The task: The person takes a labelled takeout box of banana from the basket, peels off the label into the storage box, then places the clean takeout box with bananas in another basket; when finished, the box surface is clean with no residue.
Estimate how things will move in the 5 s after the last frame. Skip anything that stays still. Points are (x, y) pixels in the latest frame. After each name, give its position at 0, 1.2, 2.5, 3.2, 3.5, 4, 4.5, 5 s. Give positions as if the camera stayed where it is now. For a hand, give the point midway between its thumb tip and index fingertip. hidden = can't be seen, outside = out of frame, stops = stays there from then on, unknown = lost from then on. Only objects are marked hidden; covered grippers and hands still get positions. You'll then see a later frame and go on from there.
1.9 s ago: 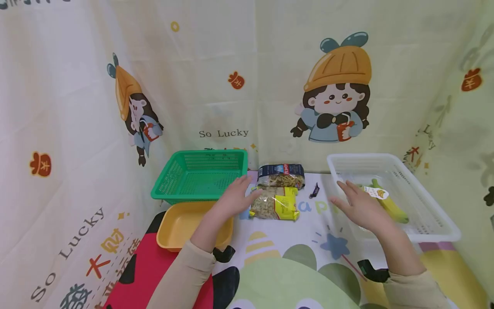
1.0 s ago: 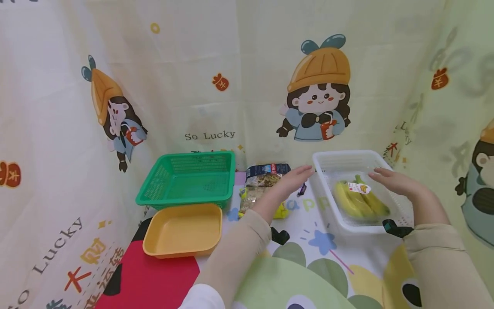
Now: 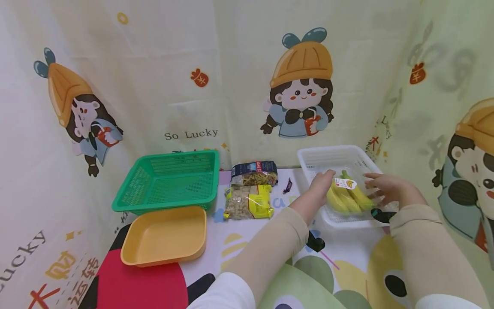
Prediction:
clear plastic box of bananas: (350, 195) (333, 170) (274, 203) (265, 205) (260, 202) (261, 215) (261, 224) (261, 231)
white banana label sticker: (346, 184) (329, 161) (272, 197) (263, 198) (263, 197) (263, 208) (263, 219) (263, 226)
left hand: (331, 173) (317, 156) (247, 164) (237, 173) (228, 178) (229, 191) (233, 202) (234, 209)
right hand: (368, 179) (353, 152) (285, 176) (287, 174) (289, 175) (282, 188) (279, 198) (278, 204)

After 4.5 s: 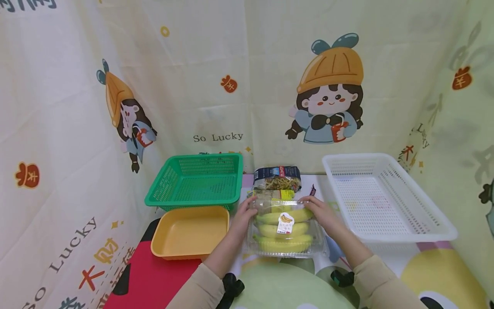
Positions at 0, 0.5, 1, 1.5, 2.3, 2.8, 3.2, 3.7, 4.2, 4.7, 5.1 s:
clear plastic box of bananas: (284, 228) (283, 235) stops
white banana label sticker: (286, 223) (285, 230) (285, 232) (284, 232) (283, 233) (281, 232) (282, 230) (286, 218) (290, 210) stops
left hand: (256, 204) (257, 211) stops
right hand: (302, 203) (301, 210) (300, 205) (289, 230) (287, 245) (286, 239) (286, 235) (291, 217) (297, 208) (291, 210) (290, 204)

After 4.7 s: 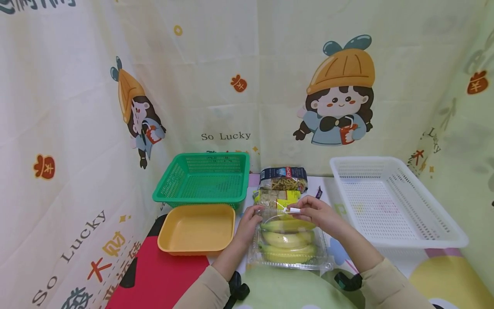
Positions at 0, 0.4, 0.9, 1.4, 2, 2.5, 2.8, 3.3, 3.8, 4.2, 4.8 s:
white banana label sticker: (294, 210) (295, 209) (292, 213) (295, 212) (296, 213) (297, 212) (296, 214) (293, 214) (290, 212) (284, 208) (257, 202)
orange plastic storage tray: (197, 228) (197, 228) (197, 228) (197, 228) (197, 228) (197, 229) (199, 229) (209, 229) stops
left hand: (263, 214) (264, 213) (249, 206) (198, 200) (161, 208) (167, 215) (168, 216) (178, 216) stops
right hand: (298, 211) (297, 205) (294, 211) (298, 210) (298, 212) (300, 209) (298, 212) (296, 216) (290, 213) (283, 206) (258, 199)

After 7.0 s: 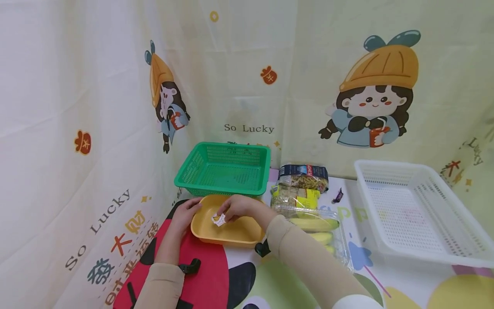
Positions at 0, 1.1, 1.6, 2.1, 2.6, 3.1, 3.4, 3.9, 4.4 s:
orange plastic storage tray: (229, 221) (229, 221) (229, 221) (229, 221) (229, 220) (229, 220) (224, 219) stops
left hand: (200, 203) (200, 202) (199, 202) (200, 202) (200, 202) (200, 202) (195, 201) (188, 200) (223, 196)
right hand: (219, 221) (227, 224) (230, 226) (229, 222) (237, 207) (276, 198) (298, 204) (327, 209) (341, 213)

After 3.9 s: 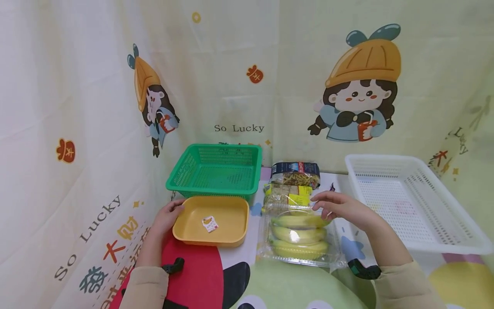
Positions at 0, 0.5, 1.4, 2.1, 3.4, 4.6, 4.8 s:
clear plastic box of bananas: (299, 234) (299, 234) (299, 234) (300, 235) (289, 203) (275, 174) (267, 171)
left hand: (180, 203) (213, 198) (265, 205) (267, 210) (255, 179) (239, 164) (232, 162)
right hand: (316, 205) (330, 208) (330, 209) (327, 212) (327, 195) (309, 165) (302, 163)

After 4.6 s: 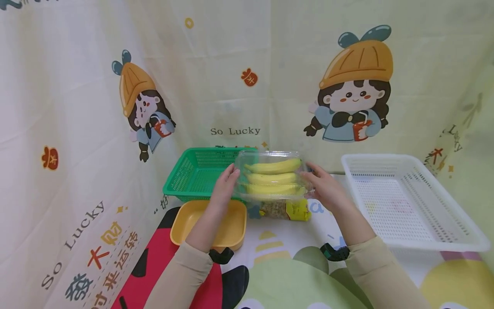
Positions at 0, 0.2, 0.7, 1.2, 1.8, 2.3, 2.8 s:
clear plastic box of bananas: (272, 175) (264, 173) (248, 170) (232, 168) (224, 170) (223, 174) (222, 177)
left hand: (236, 167) (229, 165) (214, 159) (198, 154) (191, 158) (192, 162) (191, 165)
right hand: (305, 166) (298, 164) (278, 161) (262, 158) (250, 158) (242, 158) (237, 163)

